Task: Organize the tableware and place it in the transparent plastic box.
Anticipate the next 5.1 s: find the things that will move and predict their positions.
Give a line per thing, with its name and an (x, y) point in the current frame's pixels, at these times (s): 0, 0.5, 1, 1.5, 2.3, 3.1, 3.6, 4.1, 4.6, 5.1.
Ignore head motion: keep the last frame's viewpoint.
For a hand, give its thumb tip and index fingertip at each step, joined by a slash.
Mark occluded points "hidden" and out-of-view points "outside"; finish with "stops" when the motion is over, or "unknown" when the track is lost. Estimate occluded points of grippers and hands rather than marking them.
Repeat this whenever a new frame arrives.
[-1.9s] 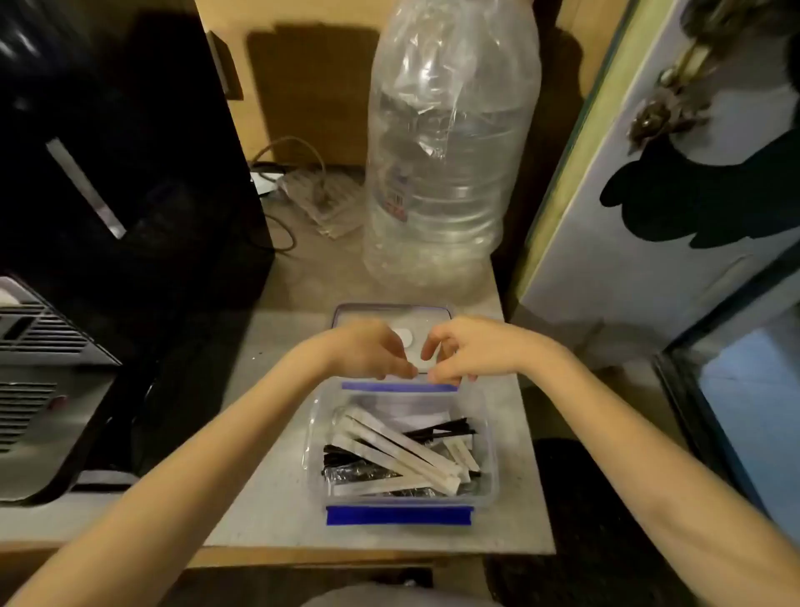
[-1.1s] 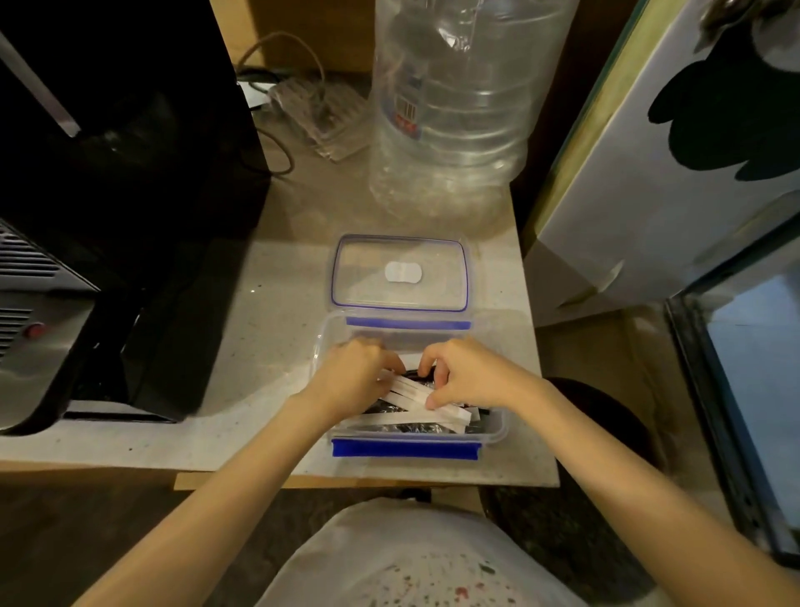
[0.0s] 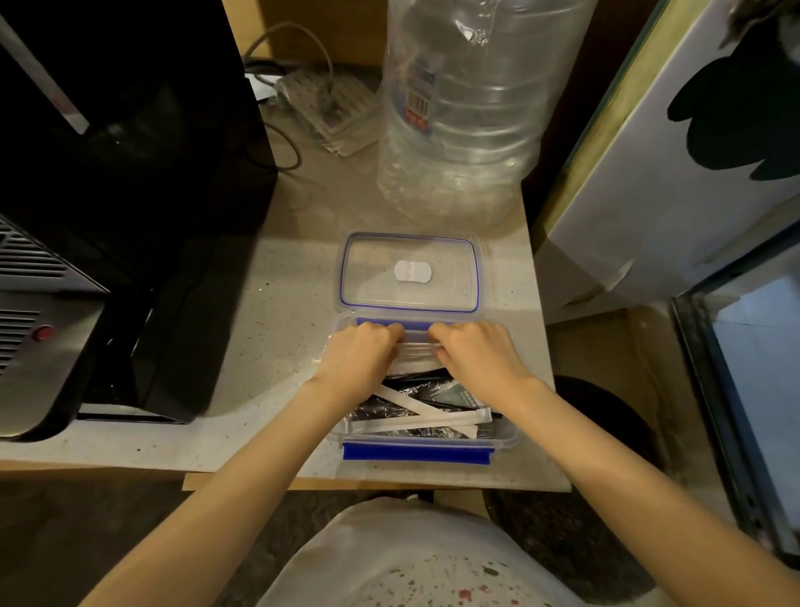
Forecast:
pair of white paper-wrapped sticks: (422, 417) (422, 417) (419, 416) (426, 358) (415, 349) (412, 347) (411, 350) (417, 347) stops
left hand: (393, 341)/(395, 336) (378, 352)/(388, 343) (404, 386)/(410, 375) (401, 358)/(401, 352) (389, 347)/(385, 348) (373, 349)/(382, 336) (383, 360)/(388, 367) (368, 351)/(380, 328) (363, 345)/(373, 332) (360, 346)/(372, 346)
right hand: (441, 341)/(436, 337) (449, 354)/(438, 348) (434, 422)/(427, 401) (444, 360)/(443, 356) (449, 359)/(437, 343) (427, 355)/(425, 333) (448, 403)/(442, 383) (457, 350)/(448, 345) (475, 354)/(460, 343) (478, 356)/(459, 352)

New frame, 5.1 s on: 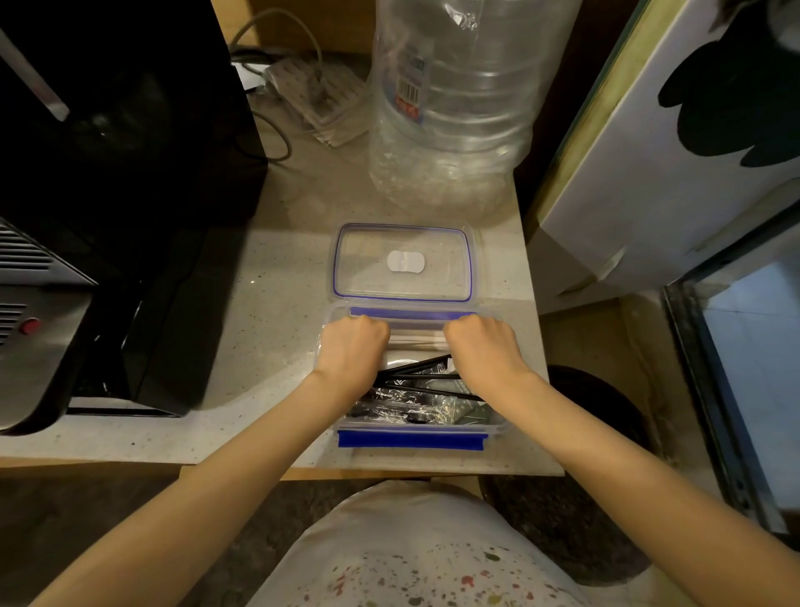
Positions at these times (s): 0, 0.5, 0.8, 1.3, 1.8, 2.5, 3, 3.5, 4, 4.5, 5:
left hand: (354, 337)/(366, 336) (375, 331)/(376, 333) (379, 334)/(377, 342) (398, 381)/(405, 371) (393, 377)/(400, 371) (381, 363)/(392, 363) (387, 376)/(398, 366) (406, 382)/(406, 373) (389, 393)/(394, 394) (395, 392)/(400, 388) (388, 380)/(399, 369)
right hand: (471, 344)/(453, 341) (471, 345)/(457, 345) (472, 340)/(455, 332) (456, 392)/(453, 377) (460, 375)/(450, 359) (451, 356)/(439, 349) (417, 385)/(421, 376) (445, 411)/(422, 374) (456, 359)/(449, 361) (449, 357)/(438, 361) (443, 367)/(426, 362)

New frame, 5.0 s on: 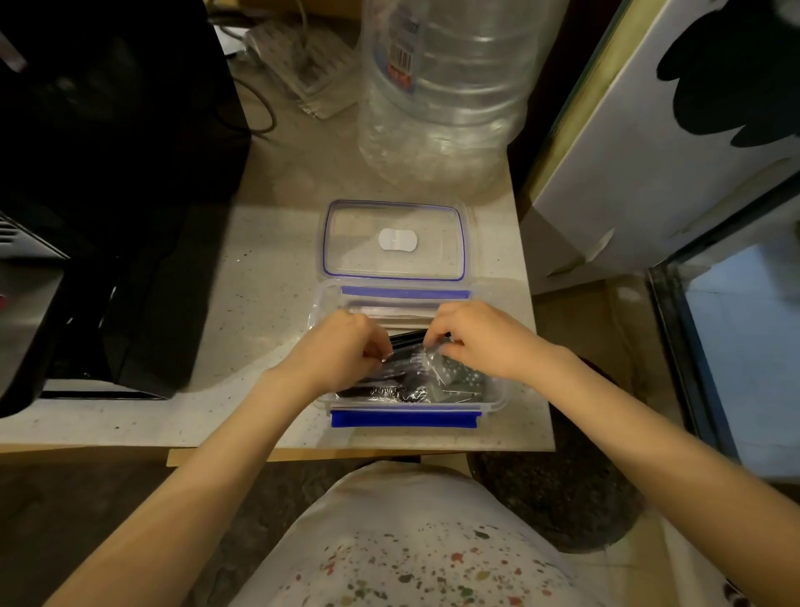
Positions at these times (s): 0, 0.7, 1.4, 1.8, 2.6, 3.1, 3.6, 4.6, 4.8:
left hand: (381, 359)/(392, 349) (374, 360)/(388, 357) (383, 372)/(388, 372) (388, 350)/(389, 334) (373, 344)/(379, 343) (367, 344)/(375, 337) (370, 353)/(377, 349) (444, 368)/(441, 344) (444, 379)/(443, 364)
right hand: (436, 346)/(420, 341) (426, 368)/(404, 363) (427, 365)/(422, 369) (436, 355)/(442, 338) (445, 365)/(446, 353) (433, 343)/(426, 339) (444, 327)/(440, 320) (457, 371)/(456, 354) (456, 372)/(453, 352)

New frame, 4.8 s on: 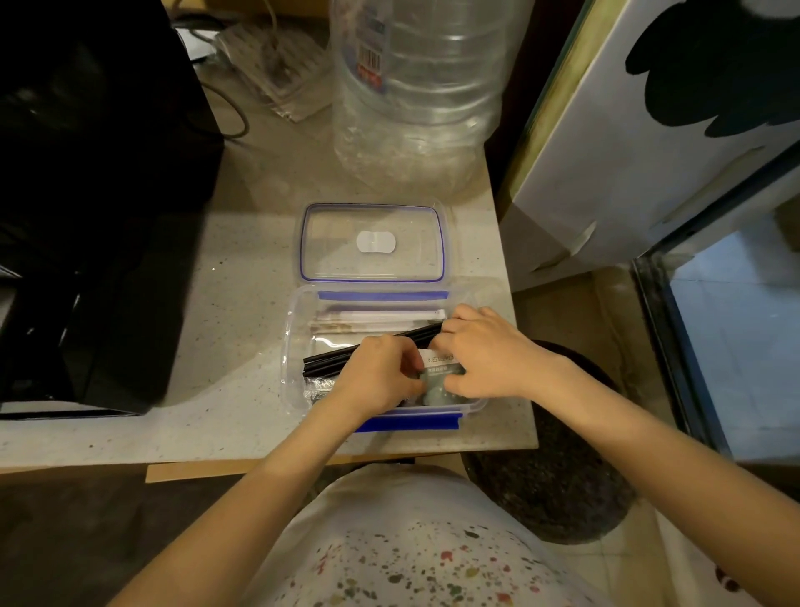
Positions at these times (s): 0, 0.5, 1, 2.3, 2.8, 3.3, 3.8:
black spoons in clear wrappers: (325, 389) (361, 391) (373, 398) (363, 388) (362, 387) (358, 390) (370, 392)
left hand: (424, 381)/(424, 366) (416, 380)/(423, 374) (427, 394)/(424, 381) (430, 419)/(424, 401) (362, 265)/(370, 270) (360, 357)/(366, 353) (343, 370)/(340, 374)
right hand: (436, 373)/(434, 353) (446, 396)/(438, 361) (456, 394)/(431, 347) (438, 388)/(435, 352) (448, 272)/(436, 255) (376, 394)/(369, 361) (392, 389)/(378, 367)

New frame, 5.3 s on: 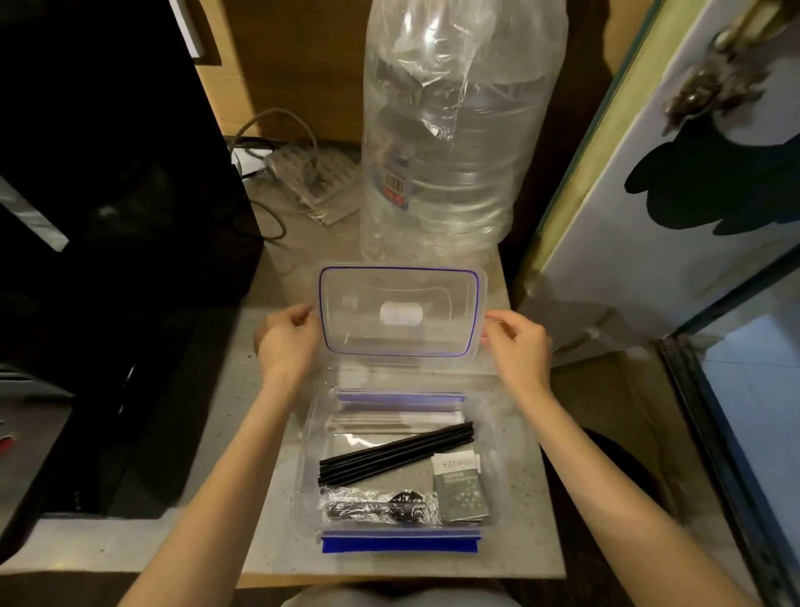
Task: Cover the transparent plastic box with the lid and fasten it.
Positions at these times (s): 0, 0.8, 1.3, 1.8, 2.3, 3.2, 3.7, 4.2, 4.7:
clear plastic box with blue clips: (400, 471) (400, 471) (400, 471) (400, 471) (401, 454) (401, 450) (402, 446) (404, 434) (406, 433)
clear lid with blue seal: (400, 312) (407, 423) (402, 445) (403, 452) (404, 432) (403, 428) (403, 426) (405, 417) (407, 419)
left hand: (309, 311)/(306, 303) (322, 440)/(311, 411) (314, 469)/(299, 429) (333, 499)/(339, 471) (355, 562)/(370, 454) (377, 510)/(377, 454) (380, 501)/(370, 450) (385, 374)/(367, 338) (389, 375)/(364, 338)
right hand: (492, 322)/(484, 314) (493, 432)/(498, 410) (490, 460)/(498, 433) (477, 468)/(478, 437) (423, 555)/(424, 462) (438, 526)/(423, 441) (431, 499)/(422, 438) (418, 382)/(428, 335) (410, 377)/(427, 353)

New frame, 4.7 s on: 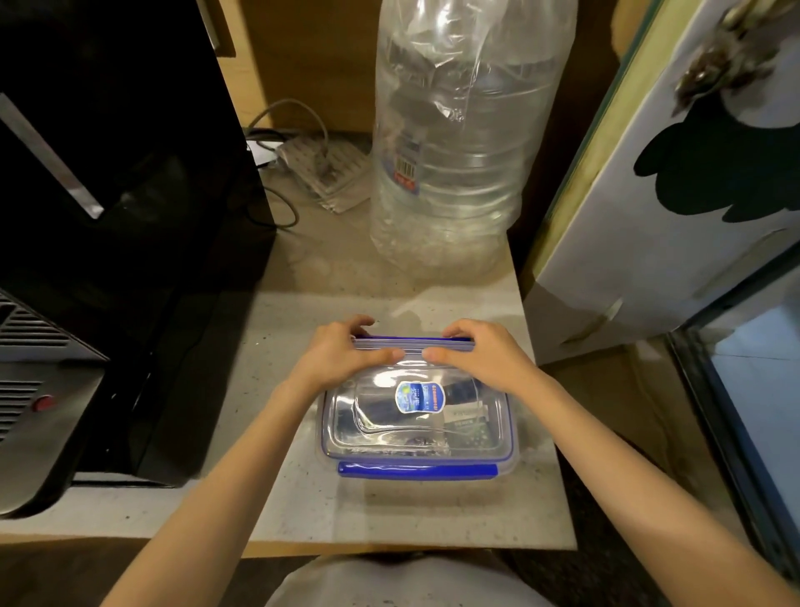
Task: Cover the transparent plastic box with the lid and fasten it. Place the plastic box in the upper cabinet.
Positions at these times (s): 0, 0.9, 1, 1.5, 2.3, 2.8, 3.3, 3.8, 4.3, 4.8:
clear plastic box with blue clips: (418, 411) (416, 393) (419, 380) (422, 365) outside hidden hidden hidden hidden hidden
clear lid with blue seal: (419, 398) (418, 381) (420, 367) (421, 350) outside hidden hidden hidden hidden hidden
bunch of black straws: (414, 399) (415, 387) (420, 376) (421, 362) outside hidden hidden hidden hidden hidden
black spoons in clear wrappers: (395, 439) (389, 409) (389, 385) (387, 358) hidden hidden hidden hidden hidden hidden
green and white sachet: (468, 424) (457, 426) (441, 425) (405, 404) hidden hidden hidden hidden hidden hidden
left hand: (401, 354)/(376, 320) (382, 334)/(350, 295) (363, 343)/(329, 299) (409, 458)/(369, 333) outside unknown
right hand: (423, 354)/(438, 334) (441, 335)/(467, 344) (457, 332)/(485, 346) (488, 355)/(484, 353) outside unknown

